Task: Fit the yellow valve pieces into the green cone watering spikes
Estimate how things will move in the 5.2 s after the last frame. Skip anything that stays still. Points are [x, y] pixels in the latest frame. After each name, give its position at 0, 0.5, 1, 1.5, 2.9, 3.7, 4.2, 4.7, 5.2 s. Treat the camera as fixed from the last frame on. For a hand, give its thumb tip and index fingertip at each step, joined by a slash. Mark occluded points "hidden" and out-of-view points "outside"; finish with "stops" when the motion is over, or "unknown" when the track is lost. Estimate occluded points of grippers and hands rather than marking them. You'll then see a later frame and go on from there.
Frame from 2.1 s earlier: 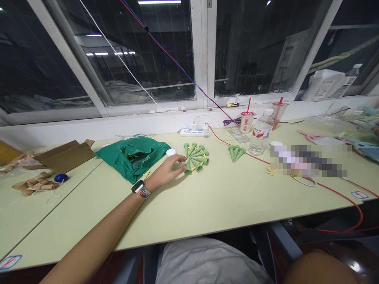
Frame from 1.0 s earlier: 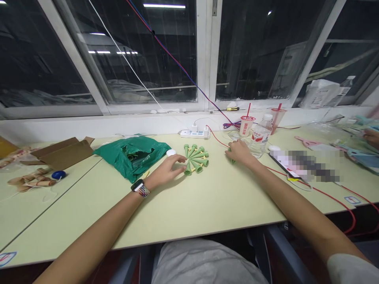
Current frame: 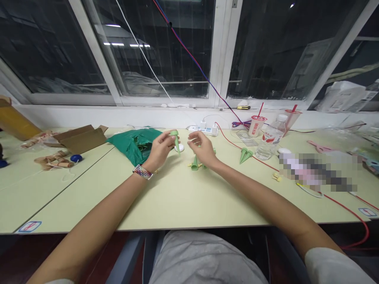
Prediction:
green cone watering spike: [176, 140] [159, 135] [172, 121] [187, 104] [201, 116] [205, 118] [206, 121] [202, 116] [204, 118]
yellow valve stem: hidden hidden [157, 173] [196, 115] [211, 110] [213, 113] [213, 114] [210, 113] [212, 116]
left hand: [176, 137]/[176, 133] [158, 131]/[156, 132] [173, 117]/[171, 116] [189, 104]/[186, 90] [206, 114]/[202, 103] [209, 115]/[203, 107] [212, 118]/[206, 110] [208, 116]/[208, 107] [212, 117]/[211, 111]
right hand: [187, 144]/[187, 140] [158, 175]/[158, 179] [160, 173]/[161, 176] [195, 123]/[197, 121] [215, 111]/[216, 117] [214, 111]/[215, 122] [212, 118]/[215, 122] [272, 159]/[272, 159] [281, 180]/[276, 179]

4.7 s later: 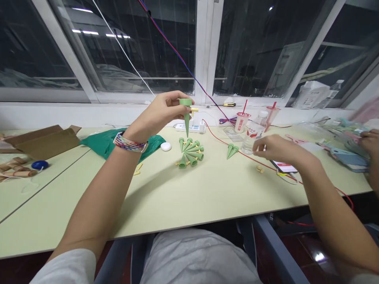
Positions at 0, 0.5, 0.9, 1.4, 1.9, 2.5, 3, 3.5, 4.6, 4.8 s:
green cone watering spike: [187, 114] [189, 116] [192, 120] [191, 118] [192, 118] [192, 122] [194, 124] [197, 121] [202, 126] [203, 124]
yellow valve stem: [194, 110] [197, 113] [200, 117] [198, 113] [200, 113] [200, 118] [201, 122] [205, 124] hidden hidden
small yellow valve cap: [259, 170] [259, 169] [231, 145] [202, 112] [203, 113] [202, 118] [203, 122] [206, 125] hidden hidden
left hand: [192, 113]/[192, 104] [197, 114]/[196, 108] [200, 118]/[199, 112] [201, 115]/[196, 109] [204, 116]/[198, 110] [203, 121]/[199, 115] [205, 127]/[201, 120] [205, 128]/[203, 121] [198, 130]/[207, 125] [202, 131]/[208, 125]
right hand: [255, 154]/[255, 154] [264, 173]/[260, 173] [234, 149]/[234, 147] [202, 115]/[205, 117] [203, 109]/[205, 111] [207, 110]/[207, 120] [203, 116]/[210, 134] [206, 115]/[213, 132] [203, 117]/[214, 133] [205, 118]/[213, 133]

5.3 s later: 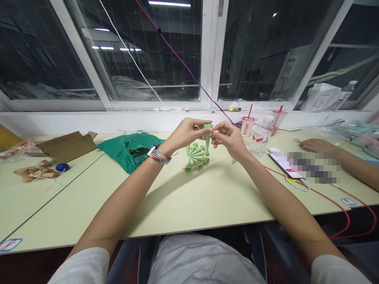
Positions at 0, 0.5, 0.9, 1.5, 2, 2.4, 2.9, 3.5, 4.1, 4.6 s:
green cone watering spike: [208, 135] [207, 136] [208, 137] [204, 145] [180, 155] [180, 162] stops
yellow valve stem: [213, 133] [212, 133] [214, 133] [207, 140] hidden hidden hidden hidden hidden hidden
small yellow valve cap: [216, 133] [215, 134] [217, 134] [209, 140] hidden hidden hidden hidden hidden hidden
left hand: [214, 131]/[214, 126] [215, 131]/[213, 135] [215, 134]/[213, 135] [207, 144]/[203, 141] [180, 156]/[172, 161] [182, 166]/[173, 174] [181, 167]/[179, 164] [181, 168]/[180, 165] [182, 167]/[182, 165] [176, 158]/[176, 156]
right hand: [211, 133]/[215, 131] [209, 135]/[214, 133] [211, 137]/[216, 135] [204, 144]/[208, 140] [189, 149]/[182, 142] [226, 150]/[221, 146] [266, 159]/[262, 159] [239, 153]/[237, 152] [234, 151]/[234, 147] [229, 151]/[229, 150]

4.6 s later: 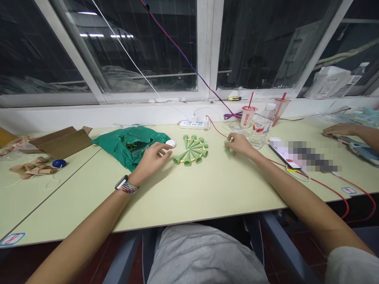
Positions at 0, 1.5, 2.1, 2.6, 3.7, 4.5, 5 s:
green cone watering spike: [228, 149] [150, 141] [185, 158] [189, 159] [189, 161] [191, 167] [181, 162]
yellow valve stem: hidden [167, 186] [191, 154] [191, 155] [193, 158] [194, 162] [186, 156]
left hand: [173, 151]/[173, 149] [146, 135]/[150, 133] [182, 156]/[186, 148] [185, 161]/[187, 152] [184, 158]/[186, 153] [187, 163]/[188, 158] [181, 155]/[184, 151]
right hand: [227, 143]/[228, 141] [170, 185]/[169, 189] [192, 155]/[193, 153] [191, 156]/[192, 155] [193, 157]/[193, 157] [193, 162]/[193, 163] [224, 158]/[221, 157]

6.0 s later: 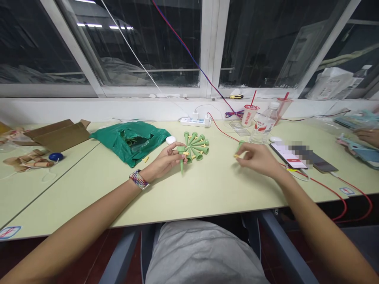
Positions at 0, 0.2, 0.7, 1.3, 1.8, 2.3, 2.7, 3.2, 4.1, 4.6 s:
green cone watering spike: [181, 158] [181, 157] [182, 158] [183, 158] [184, 159] [184, 162] [185, 163] [185, 162] [185, 161] [180, 146]
yellow valve stem: [185, 154] [186, 154] [188, 154] [188, 154] [188, 157] [188, 159] [189, 158] [189, 158] [189, 157] [179, 140]
small yellow valve cap: [237, 156] [196, 154] [192, 155] [191, 154] [191, 158] [192, 159] hidden hidden [193, 157] [182, 139]
left hand: [186, 156]/[186, 147] [186, 156]/[185, 147] [188, 156]/[184, 148] [190, 157]/[185, 148] [190, 159]/[186, 150] [190, 161]/[188, 152] [190, 161]/[189, 153] [191, 160]/[188, 151] [192, 161]/[188, 151] [176, 142]/[176, 138]
right hand: [240, 160]/[239, 158] [205, 155]/[204, 155] [196, 157]/[197, 157] [192, 154]/[193, 157] [191, 156]/[194, 162] [189, 160]/[194, 164] [189, 160]/[193, 164] [190, 158]/[192, 165] [190, 154]/[193, 166] [195, 145]/[196, 154]

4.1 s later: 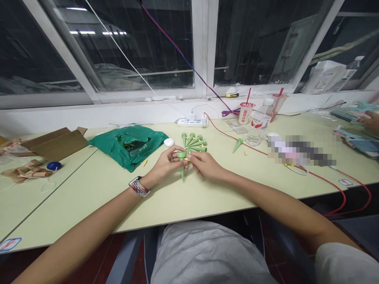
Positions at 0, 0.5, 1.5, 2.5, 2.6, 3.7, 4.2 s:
green cone watering spike: [182, 163] [176, 148] [177, 151] [173, 151] stops
green cone watering spike: [238, 144] [238, 144] [238, 144] hidden hidden [136, 136] [152, 139]
yellow valve stem: [187, 159] [176, 142] [172, 150] hidden hidden hidden hidden
small yellow valve cap: [189, 159] [177, 141] hidden hidden hidden hidden hidden
yellow valve stem: [145, 163] hidden hidden hidden hidden hidden [161, 171]
left hand: [190, 162]/[185, 153] [172, 144]/[173, 140] [174, 151]/[169, 156] [159, 142]/[158, 146] [152, 138]/[155, 142] [131, 125]/[135, 127] [154, 135]/[153, 129]
right hand: [187, 156]/[191, 167] [192, 146]/[194, 155] [197, 143]/[197, 154] [234, 142]/[238, 137] [233, 144]/[232, 140] [147, 164]/[145, 166] [164, 172]/[161, 173]

